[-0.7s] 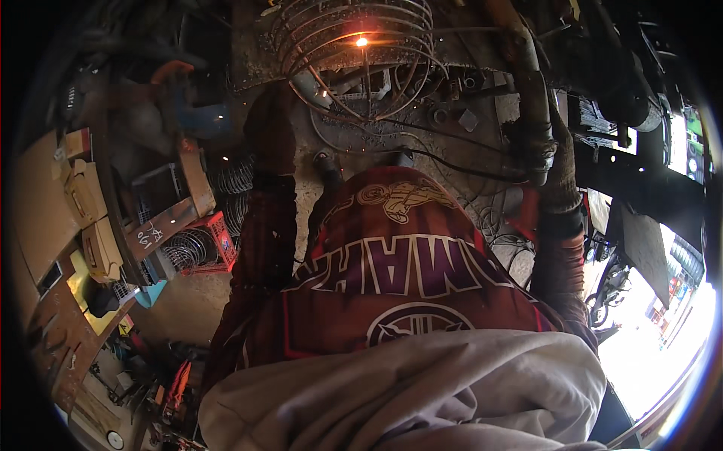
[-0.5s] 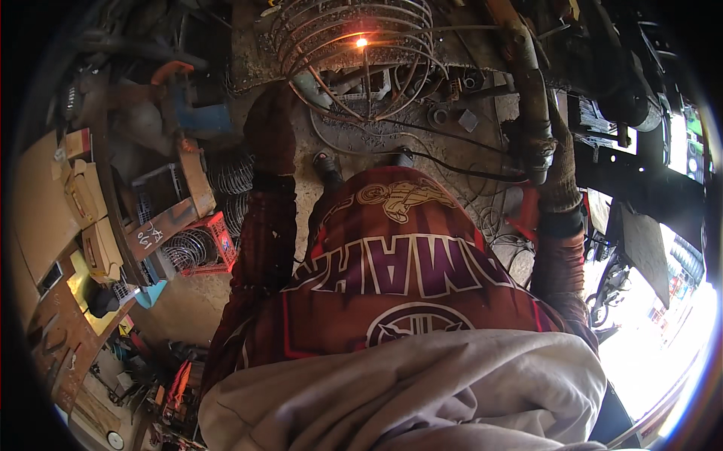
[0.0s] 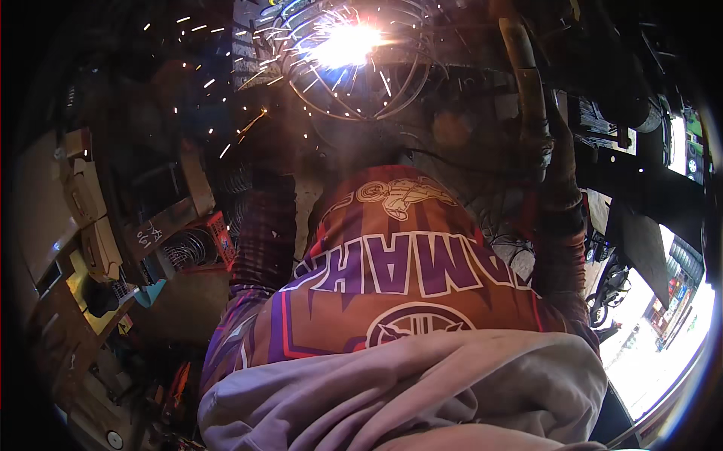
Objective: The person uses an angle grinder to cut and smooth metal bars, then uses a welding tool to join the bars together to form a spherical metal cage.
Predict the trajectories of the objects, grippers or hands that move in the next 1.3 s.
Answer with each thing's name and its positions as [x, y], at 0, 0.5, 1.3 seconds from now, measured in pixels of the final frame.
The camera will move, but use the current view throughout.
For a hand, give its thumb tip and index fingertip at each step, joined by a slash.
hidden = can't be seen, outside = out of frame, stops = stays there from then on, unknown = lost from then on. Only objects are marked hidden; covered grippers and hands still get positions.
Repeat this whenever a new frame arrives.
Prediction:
welding electrode holder with black cable: [533, 138] [549, 127] [654, 186]
right hand: [523, 121]/[523, 90] [555, 114]/[544, 92] [644, 187]/[650, 186]

